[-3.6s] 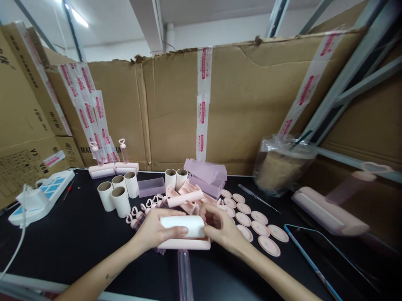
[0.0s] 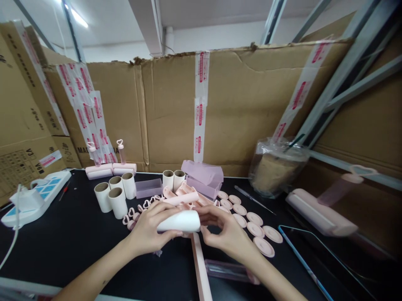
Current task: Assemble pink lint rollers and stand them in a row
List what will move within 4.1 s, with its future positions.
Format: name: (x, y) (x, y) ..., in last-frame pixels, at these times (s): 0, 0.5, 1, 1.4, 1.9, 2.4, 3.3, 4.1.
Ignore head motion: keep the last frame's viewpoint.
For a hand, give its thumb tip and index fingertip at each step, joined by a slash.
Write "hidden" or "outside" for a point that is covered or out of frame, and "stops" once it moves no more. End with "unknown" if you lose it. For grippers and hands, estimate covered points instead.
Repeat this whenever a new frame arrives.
white lint paper roll: (179, 222) (179, 222) (176, 216) (169, 208) (171, 211) (176, 216) (115, 207) (98, 214)
pink round end cap: hidden hidden (206, 218) (218, 236) hidden hidden (216, 225) (216, 225)
pink round end cap: hidden hidden hidden hidden hidden (199, 228) (231, 236) (234, 238)
left hand: (179, 232)/(183, 210) (179, 231)/(183, 210) (177, 225)/(179, 205) (171, 213)/(172, 198) (169, 209)/(167, 192) (175, 215)/(172, 198) (120, 214)/(108, 188) (102, 223)/(70, 206)
right hand: (204, 229)/(193, 214) (203, 228)/(195, 213) (217, 224)/(205, 209) (225, 241)/(226, 242) (208, 223)/(206, 218) (198, 227)/(195, 216) (233, 240)/(233, 240) (223, 284)/(213, 264)

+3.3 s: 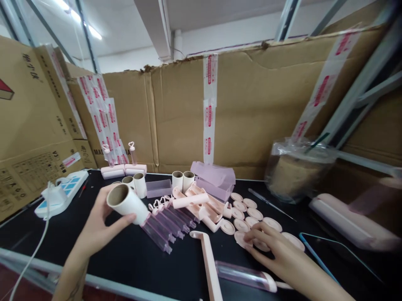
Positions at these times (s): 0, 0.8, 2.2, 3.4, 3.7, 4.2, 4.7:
white lint paper roll: (128, 205) (113, 211) stops
pink roller frame: (210, 267) (212, 272) (196, 239) (202, 237) (199, 239) (200, 238) (200, 234)
purple handle with heart loop: (241, 276) (240, 278) (176, 230) (181, 231) stops
clear-handled screwdriver: (266, 201) (266, 201) (270, 188) (247, 223) (246, 229) (240, 224) (246, 226)
left hand: (132, 211)/(122, 187) (116, 220)/(89, 203) (186, 248)/(195, 225) (201, 245)/(198, 239) (199, 245)/(194, 240) (200, 245)/(199, 241) (202, 245)/(197, 236)
right hand: (245, 245)/(246, 245) (235, 289)/(224, 267) (260, 187)/(267, 187) (239, 221)/(240, 219) (236, 225)/(236, 225) (231, 220)/(233, 223) (234, 225)/(232, 224)

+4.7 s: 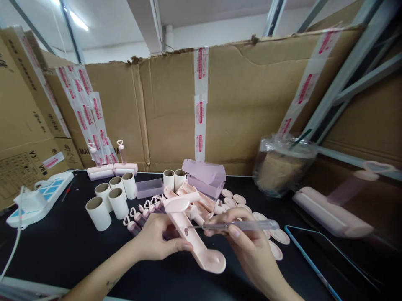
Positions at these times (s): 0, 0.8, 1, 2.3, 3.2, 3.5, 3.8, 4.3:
pink roller frame: (190, 236) (195, 250) (195, 249) (192, 243) (191, 246) (191, 248) (189, 248) (181, 224)
purple handle with heart loop: (170, 232) (172, 243) (172, 242) (172, 240) (173, 240) (172, 241) (174, 241) (167, 229)
clear-handled screwdriver: (237, 226) (238, 236) (241, 239) (237, 236) (227, 231) (228, 232) (221, 227) (208, 259)
left hand: (193, 247)/(188, 236) (195, 261)/(190, 247) (195, 260)/(190, 246) (195, 258)/(189, 245) (197, 264)/(188, 251) (198, 267)/(191, 253) (199, 263)/(195, 246) (192, 236)/(184, 225)
right hand: (225, 225)/(223, 223) (220, 222)/(216, 235) (223, 225)/(218, 238) (215, 229)/(210, 236) (211, 225)/(206, 235) (212, 227)/(206, 236) (204, 225)/(200, 233) (193, 246)/(189, 225)

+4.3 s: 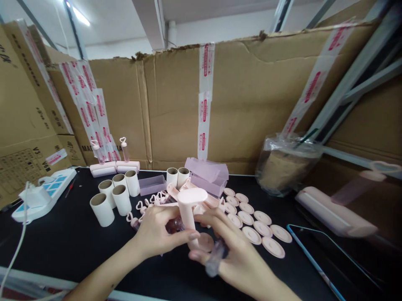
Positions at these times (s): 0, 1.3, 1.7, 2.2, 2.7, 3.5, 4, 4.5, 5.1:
pink roller frame: (190, 221) (188, 200) (196, 211) (196, 211) (196, 211) (177, 199) (165, 205) stops
purple handle with heart loop: (171, 226) (144, 239) stops
clear-handled screwdriver: (215, 256) (199, 179) (230, 216) (207, 261) (204, 247) (157, 224) (173, 227) (210, 293) (151, 228)
pink roller frame: (175, 193) (175, 193) (175, 193) (191, 236) (183, 243) (203, 271) (203, 271) (201, 264) (148, 208)
left hand: (197, 233)/(188, 222) (141, 248)/(153, 242) (144, 254)/(154, 237) (148, 256)/(154, 236) (149, 253)/(153, 231) (150, 255)/(150, 231) (149, 255)/(150, 227) (146, 254)/(149, 227) (145, 253)/(145, 230)
right hand: (198, 243)/(194, 222) (204, 192)/(189, 188) (213, 211)/(206, 206) (214, 256)/(206, 260) (193, 253)/(199, 259) (166, 216)/(165, 217) (183, 223)/(179, 212) (224, 289)/(201, 263) (169, 226)/(162, 218)

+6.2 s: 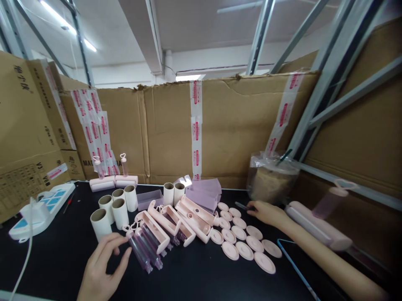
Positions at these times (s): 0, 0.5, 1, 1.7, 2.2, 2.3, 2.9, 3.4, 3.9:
clear-handled screwdriver: (246, 208) (253, 214) stops
pink lint roller with purple handle: (126, 179) (126, 179) (126, 177) (164, 178) (183, 210) (185, 218) (181, 246) (170, 229) (176, 230)
translucent purple roller cover: hidden hidden (126, 182) (149, 178) (188, 191) (195, 201) (220, 238) (245, 187) hidden
white lint paper roll: hidden hidden hidden (153, 179) (186, 197) (192, 206) (196, 244) (181, 219) (184, 217)
left hand: (124, 248)/(126, 238) (158, 205)/(152, 209) (144, 204)/(145, 218) (146, 192)/(143, 193) (185, 212)/(199, 218) (194, 217)/(190, 230) (189, 256)/(188, 234) (175, 232)/(171, 234) (180, 225)/(175, 231)
right hand: (245, 202)/(249, 206) (205, 172)/(202, 172) (125, 167)/(127, 165) (181, 165)/(180, 168) (201, 255)/(183, 252) (218, 242)/(200, 236) (215, 235)/(210, 197) (248, 191)/(252, 179) unknown

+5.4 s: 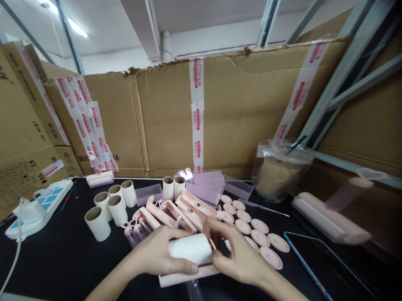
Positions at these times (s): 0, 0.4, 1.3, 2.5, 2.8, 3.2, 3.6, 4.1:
pink lint roller with purple handle: (190, 275) (189, 274) (194, 274) (199, 263) (197, 252) (194, 250) stops
white lint paper roll: (190, 250) (191, 249) (191, 243) (162, 213) (170, 218) (172, 212) (181, 221) (188, 229)
left hand: (199, 272)/(197, 250) (198, 273)/(201, 247) (201, 262)/(204, 235) (168, 211)/(165, 198) (178, 214)/(175, 202) (180, 217)/(174, 201) (179, 226)/(186, 207) (182, 233)/(195, 218)
right hand: (218, 254)/(211, 246) (220, 254)/(213, 248) (224, 250)/(219, 244) (220, 241)/(218, 238) (215, 229)/(213, 231) (212, 220)/(219, 227) (200, 223)/(193, 207) (210, 239)/(204, 229)

